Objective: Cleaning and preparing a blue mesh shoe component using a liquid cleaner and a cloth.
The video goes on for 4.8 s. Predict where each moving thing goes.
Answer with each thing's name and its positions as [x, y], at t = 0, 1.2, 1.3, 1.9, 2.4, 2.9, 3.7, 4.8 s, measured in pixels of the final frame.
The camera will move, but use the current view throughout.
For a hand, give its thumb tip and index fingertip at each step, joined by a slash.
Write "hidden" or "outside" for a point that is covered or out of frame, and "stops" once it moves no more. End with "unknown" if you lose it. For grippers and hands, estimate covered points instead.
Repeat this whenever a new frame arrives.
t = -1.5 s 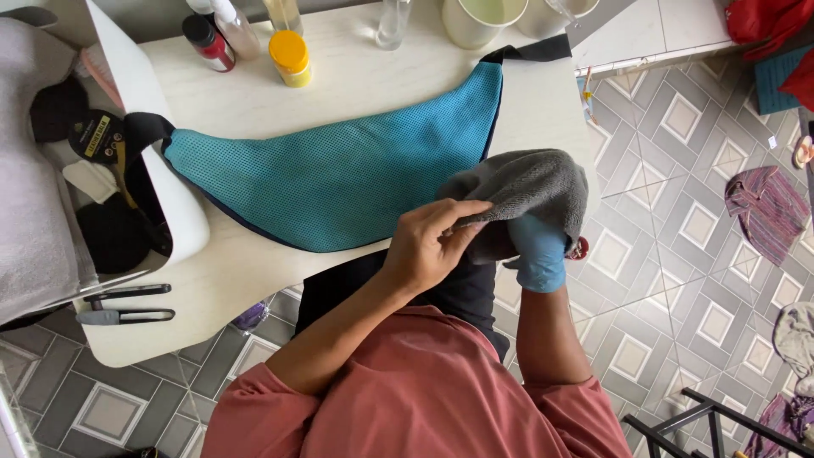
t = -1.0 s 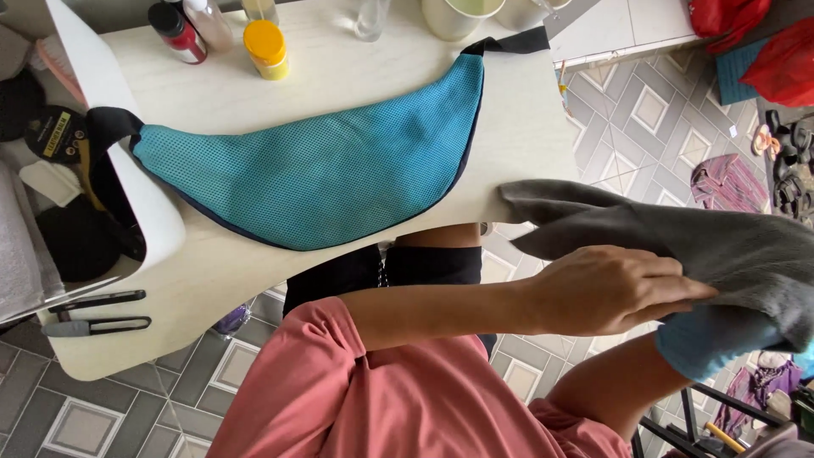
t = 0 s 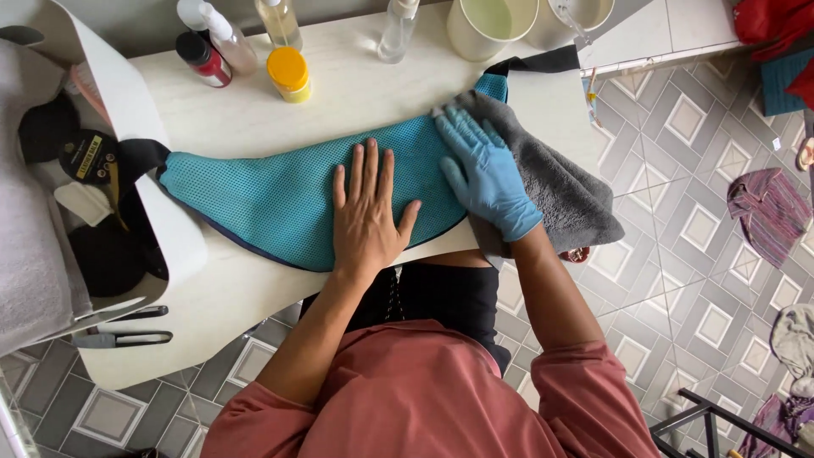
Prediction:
gray cleaning cloth: [541, 178] [541, 188] [541, 180] [536, 182] [529, 188] [523, 185] [540, 181] [535, 178]
right hand: [442, 158]/[434, 114] [446, 141]/[443, 99] [461, 121]/[468, 84] [442, 153]/[442, 106] [438, 161]/[435, 116] [426, 174]/[422, 127] [449, 134]/[455, 90] [442, 146]/[453, 101]

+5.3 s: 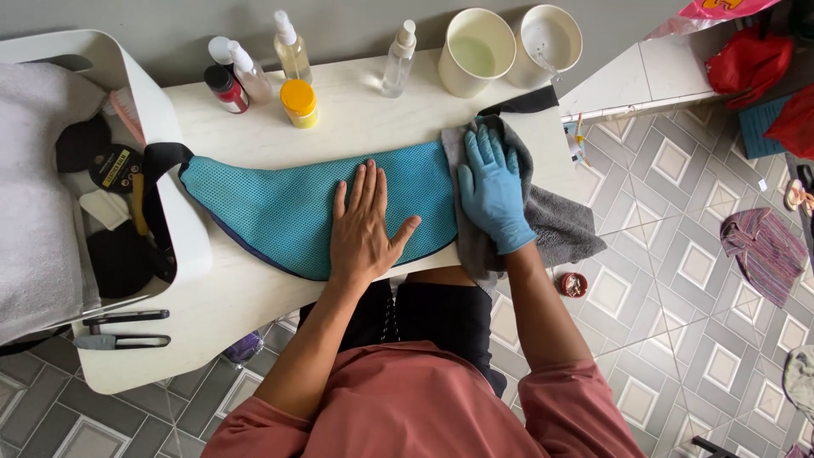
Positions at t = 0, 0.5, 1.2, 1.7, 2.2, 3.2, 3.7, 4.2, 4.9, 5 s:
gray cleaning cloth: [528, 206] [507, 241] [513, 225] [519, 212] [518, 212] [516, 222] [503, 215] [500, 218] [498, 208] [496, 222]
blue mesh waist bag with black straps: [350, 214] [350, 214] [350, 214] [350, 214] [340, 215] [343, 236] stops
left hand: [422, 218]/[382, 174] [419, 213]/[382, 171] [412, 213]/[383, 172] [392, 196]/[391, 184] [385, 192]/[366, 173] [399, 194]/[378, 199] [400, 199]/[385, 205] stops
right hand: [459, 169]/[467, 134] [421, 271]/[412, 219] [434, 226]/[440, 174] [447, 193]/[456, 148] [448, 195]/[457, 151] [449, 207]/[451, 178] [437, 208]/[429, 182] [414, 241]/[405, 206] [422, 213]/[430, 169] [399, 245]/[393, 198]

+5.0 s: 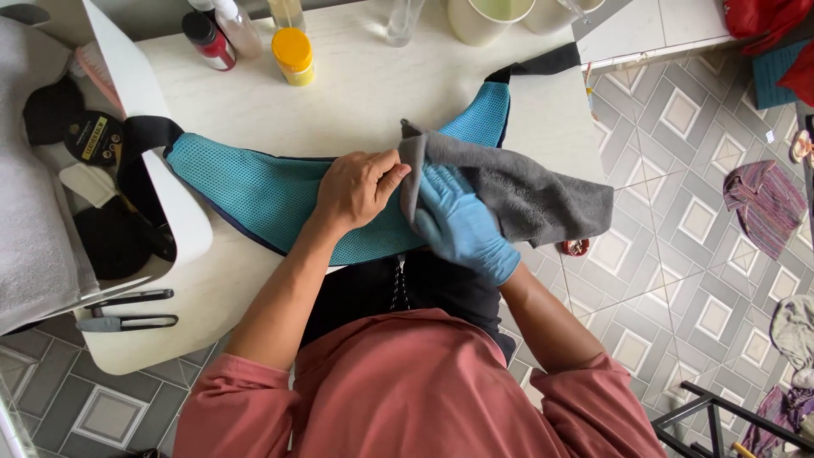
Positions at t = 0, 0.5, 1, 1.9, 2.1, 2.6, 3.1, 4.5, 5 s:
gray cleaning cloth: [511, 188] [507, 161] [514, 160] [504, 177] [497, 170] [498, 168] [500, 160] [513, 172] [474, 191]
left hand: [406, 168]/[390, 180] [407, 170]/[390, 183] [406, 166]/[390, 181] [403, 168]/[387, 179] [404, 168]/[389, 181] [404, 169]/[389, 181] [404, 168]/[388, 181] [391, 168]/[370, 182] [391, 158]/[368, 169]
right hand: [408, 216]/[401, 165] [452, 155]/[453, 112] [463, 137]/[464, 100] [423, 184]/[425, 135] [435, 175]/[438, 123] [462, 144]/[468, 99] [470, 139]/[479, 98] [488, 129]/[485, 112] [395, 184]/[404, 137]

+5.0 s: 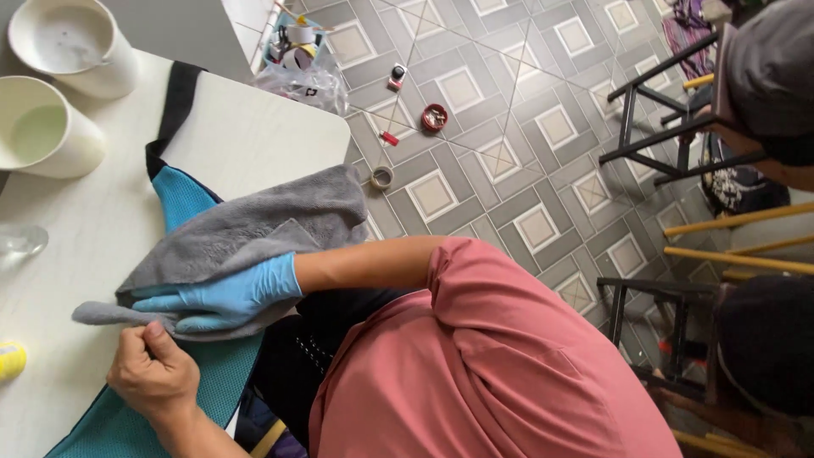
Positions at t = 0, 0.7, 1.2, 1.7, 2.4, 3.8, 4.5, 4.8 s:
gray cleaning cloth: [248, 248] [211, 245] [223, 250] [224, 264] [225, 212] [275, 260] [272, 267] [301, 170]
blue mesh waist bag with black straps: [172, 379] [148, 417] [123, 417] [104, 443] [108, 456] [122, 425] [123, 420] [94, 438]
left hand: [148, 325]/[157, 343] [155, 328]/[165, 342] [161, 319]/[170, 333] [147, 329]/[162, 341] [153, 328]/[162, 328] [124, 303]/[134, 306] [165, 277]/[162, 274] [153, 296]/[145, 291]
right hand: [180, 333]/[133, 303] [160, 261]/[113, 248] [188, 265]/[137, 254] [193, 296]/[136, 287] [188, 219]/[142, 203] [265, 300]/[227, 274] [258, 294]/[251, 296] [281, 164]/[282, 153]

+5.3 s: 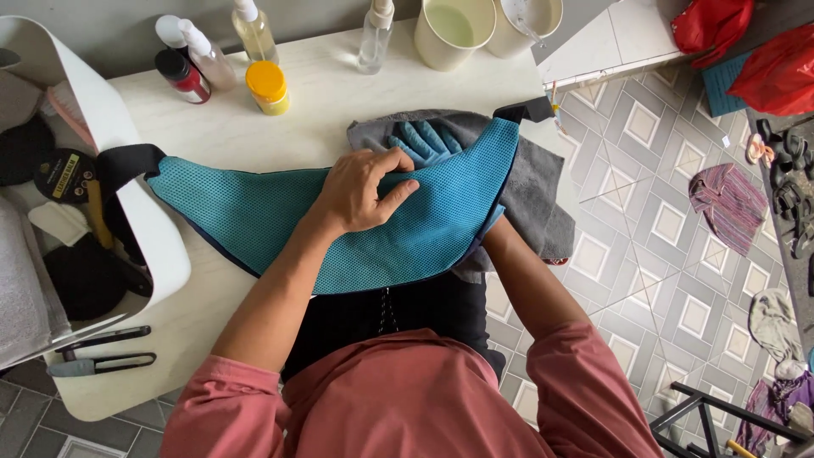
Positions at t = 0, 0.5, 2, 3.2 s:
gray cleaning cloth: [509, 184] [527, 184] [541, 300] [650, 234]
blue mesh waist bag with black straps: [356, 226] [348, 213] [360, 226] [329, 219]
left hand: [418, 184]/[412, 173] [400, 158]/[395, 149] [529, 273]/[552, 270] [392, 155]/[371, 149]
right hand: [439, 158]/[444, 116] [476, 183]/[494, 142] [611, 286]/[605, 276] [765, 256]/[748, 222]

